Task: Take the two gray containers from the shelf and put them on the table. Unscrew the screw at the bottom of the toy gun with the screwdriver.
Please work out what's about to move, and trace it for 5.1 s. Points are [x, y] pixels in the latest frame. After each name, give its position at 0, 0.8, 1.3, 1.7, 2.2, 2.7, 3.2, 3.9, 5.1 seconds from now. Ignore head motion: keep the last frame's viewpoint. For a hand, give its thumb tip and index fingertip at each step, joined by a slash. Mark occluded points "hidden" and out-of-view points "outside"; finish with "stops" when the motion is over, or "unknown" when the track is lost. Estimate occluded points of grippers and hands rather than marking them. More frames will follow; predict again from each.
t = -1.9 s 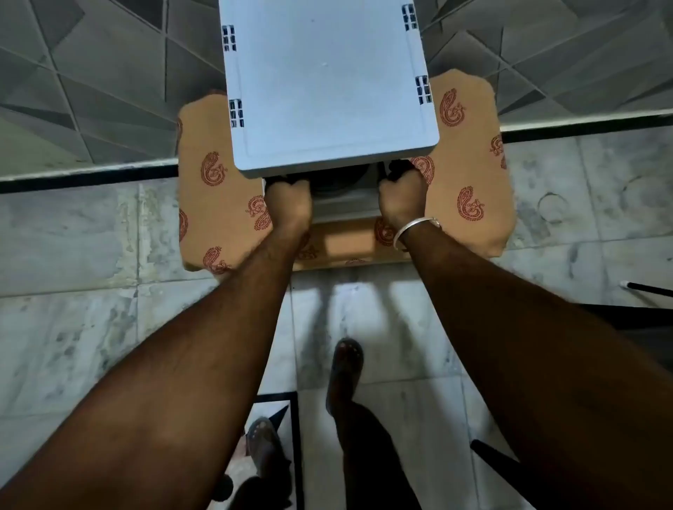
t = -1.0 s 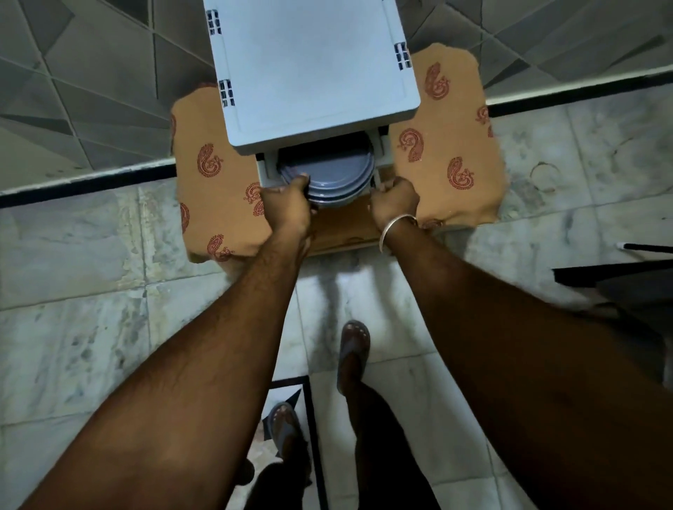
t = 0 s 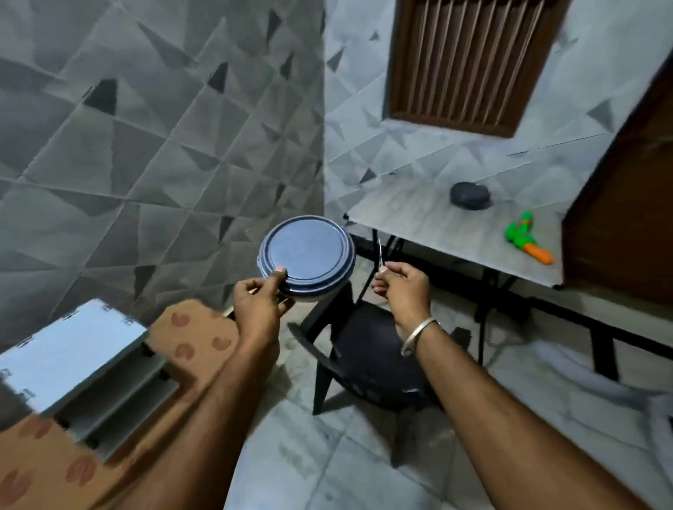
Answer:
round gray lidded container: [306, 256] [540, 194] [512, 155] [481, 152] [455, 152] [423, 165] [408, 195] stops
small black screwdriver: [381, 259] [609, 207] [572, 164] [538, 158] [502, 157] [457, 173] [437, 196] [434, 204] hidden
left hand: [282, 268]/[270, 281] [542, 190]/[516, 199] [516, 150]/[495, 162] [485, 146]/[471, 153] [459, 145]/[452, 152] [425, 158]/[418, 164] [406, 183]/[400, 189] [414, 179]/[407, 178] [447, 210]/[445, 209]
right hand: [382, 271]/[379, 268] [614, 220]/[607, 219] [574, 174]/[573, 171] [538, 163]/[539, 161] [502, 164]/[507, 160] [458, 177]/[460, 175] [435, 200]/[439, 196] [435, 201]/[437, 204] [452, 216]/[451, 217]

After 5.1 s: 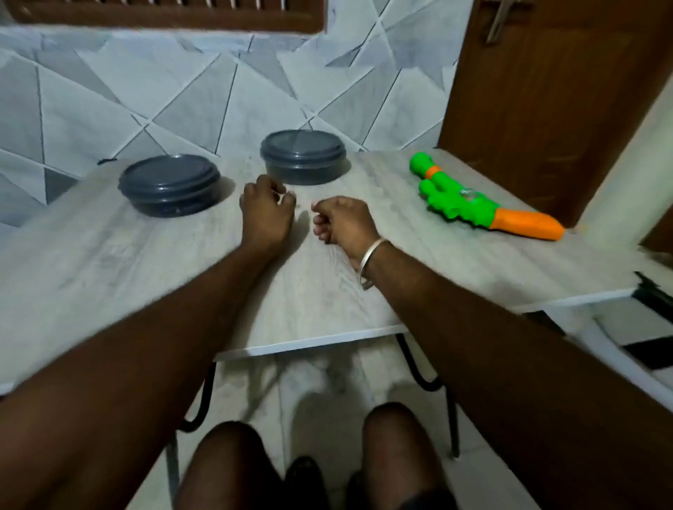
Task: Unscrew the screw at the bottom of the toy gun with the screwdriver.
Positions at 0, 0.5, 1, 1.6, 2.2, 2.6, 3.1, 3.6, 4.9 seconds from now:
small black screwdriver: hidden [246, 199] [246, 199] [246, 199] [246, 199] [246, 199] [254, 199] [262, 198] [346, 171]
green and orange toy gun: [466, 200] [466, 200] [477, 198] [397, 160] [345, 145] [357, 144] [372, 148] [377, 153] [404, 160]
left hand: [290, 192]/[283, 193] [425, 195]/[414, 194] [452, 187]/[430, 203] [359, 169]/[360, 161] [258, 167]/[255, 172] [237, 208]/[231, 211] [247, 198]/[242, 207] [254, 195]/[252, 197] [352, 166]/[361, 140]
right hand: [315, 206]/[313, 210] [463, 187]/[460, 187] [514, 208]/[513, 212] [424, 177]/[407, 192] [319, 176]/[302, 188] [331, 170]/[311, 177] [329, 188]/[319, 176] [332, 183]/[326, 175] [355, 176]/[352, 173]

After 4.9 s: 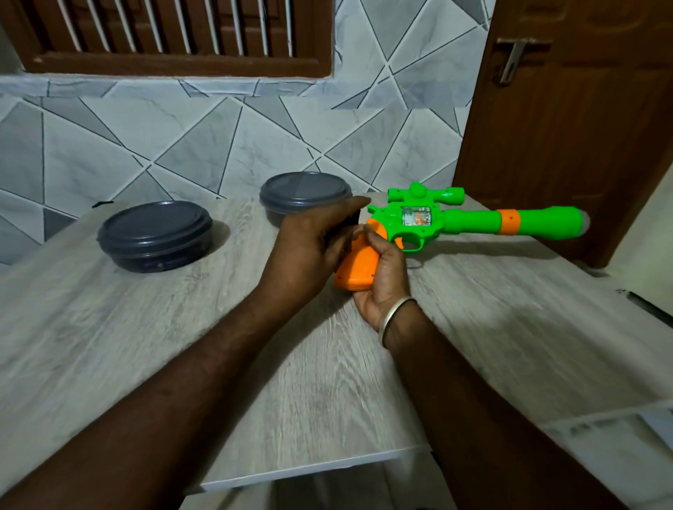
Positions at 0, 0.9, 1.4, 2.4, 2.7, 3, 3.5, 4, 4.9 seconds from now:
small black screwdriver: [348, 229] [343, 223] [346, 216] [337, 228] [340, 226] [339, 228] [334, 226] [335, 218] [336, 219]
green and orange toy gun: [417, 218] [408, 214] [405, 215] stops
left hand: [355, 224]/[365, 194] [357, 218]/[352, 194] [348, 222]/[346, 208] [340, 216]/[343, 190] [344, 216]/[345, 189] [344, 216]/[345, 189] [346, 213]/[342, 188] [345, 221]/[344, 187] [343, 227]/[344, 192]
right hand: [360, 231]/[356, 227] [354, 236]/[345, 227] [355, 231]/[349, 227] [353, 240]/[346, 233] stops

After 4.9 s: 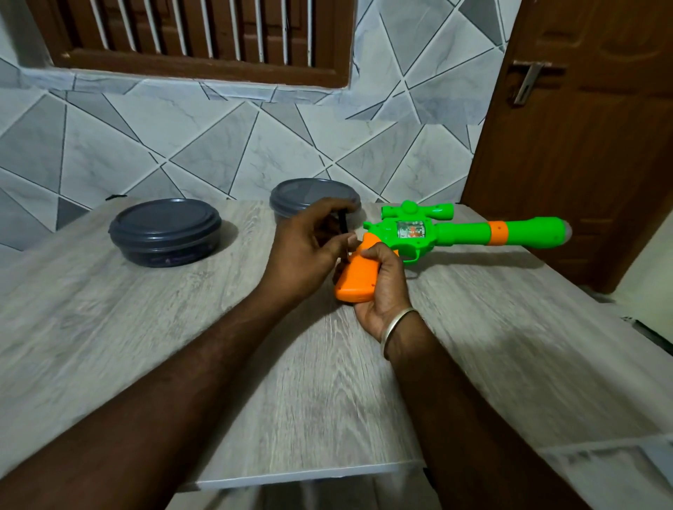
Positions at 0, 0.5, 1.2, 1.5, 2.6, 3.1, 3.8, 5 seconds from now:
small black screwdriver: [344, 227] [341, 229] [353, 228] [349, 227] [323, 261] [300, 270] [305, 267] [311, 268]
green and orange toy gun: [410, 229] [409, 229] [408, 230] [407, 230] [412, 231] [404, 192] [311, 207] [349, 177]
left hand: [350, 236]/[354, 201] [352, 227]/[351, 198] [353, 234]/[360, 199] [351, 235]/[358, 200] [324, 257]/[314, 256] [344, 235]/[360, 241] [351, 247]/[373, 230] [358, 236]/[370, 244]
right hand: [357, 252]/[350, 240] [355, 252]/[351, 244] [357, 251]/[351, 235] [356, 251]/[348, 237] [364, 251]/[355, 248] [360, 222]/[362, 225] [341, 241]/[351, 227] [337, 211]/[348, 243]

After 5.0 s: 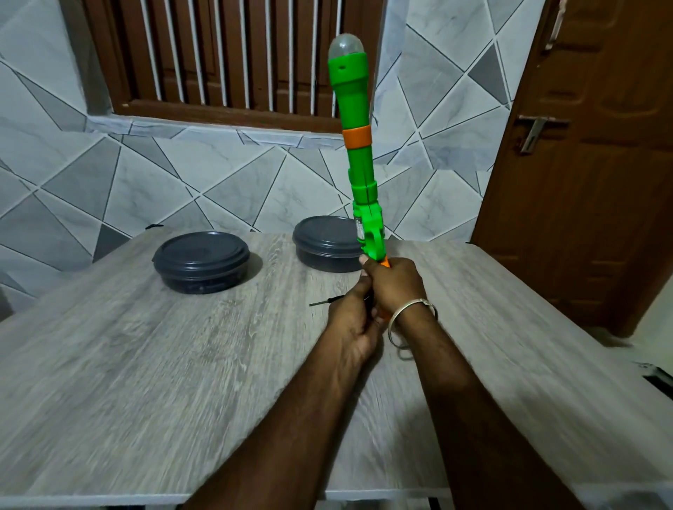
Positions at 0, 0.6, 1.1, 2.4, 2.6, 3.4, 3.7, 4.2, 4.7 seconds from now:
small black screwdriver: [330, 301] [318, 304] [329, 302] [346, 296] [348, 295] [374, 272] [373, 276] stops
green and orange toy gun: [369, 223] [370, 234] [393, 228] [437, 262] [437, 265] [442, 272] stops
left hand: [375, 274]/[385, 281] [372, 302]/[378, 289] [369, 284]/[383, 290] [341, 294]/[338, 296] [341, 292]/[334, 291] [372, 271]/[366, 255] [373, 277]/[365, 263] [372, 277]/[360, 269] [373, 278]/[359, 269]
right hand: [358, 252]/[366, 280] [366, 287]/[372, 293] [375, 264]/[378, 276] [390, 287]/[390, 287] [385, 296]/[388, 293] stops

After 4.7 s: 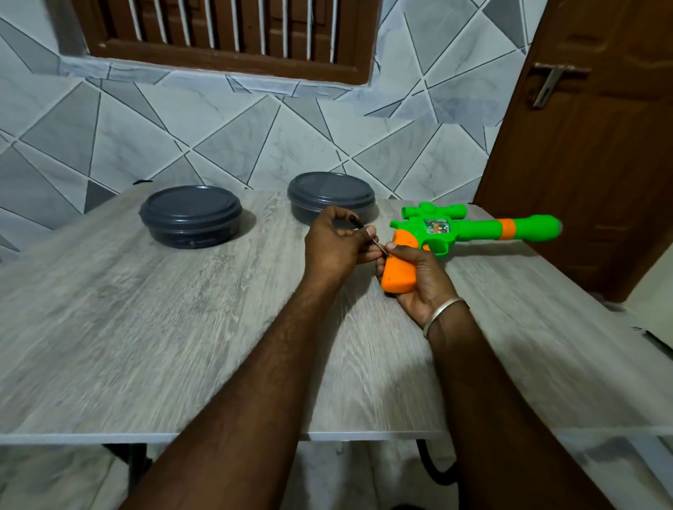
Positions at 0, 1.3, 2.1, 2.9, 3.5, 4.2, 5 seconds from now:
small black screwdriver: [365, 231] [357, 237] [358, 237] [343, 239] [346, 238] hidden hidden
green and orange toy gun: [436, 227] [441, 227] [437, 226] [433, 228] [431, 220] [426, 208] [424, 207]
left hand: [369, 232]/[355, 223] [365, 246]/[357, 234] [367, 239]/[357, 234] [348, 236]/[344, 234] [361, 243]/[361, 244] [375, 266]/[371, 256] [374, 263]/[371, 260]
right hand: [384, 247]/[383, 246] [383, 244]/[384, 242] [380, 246]/[381, 247] [383, 244]/[384, 245] [377, 245]/[381, 246] stops

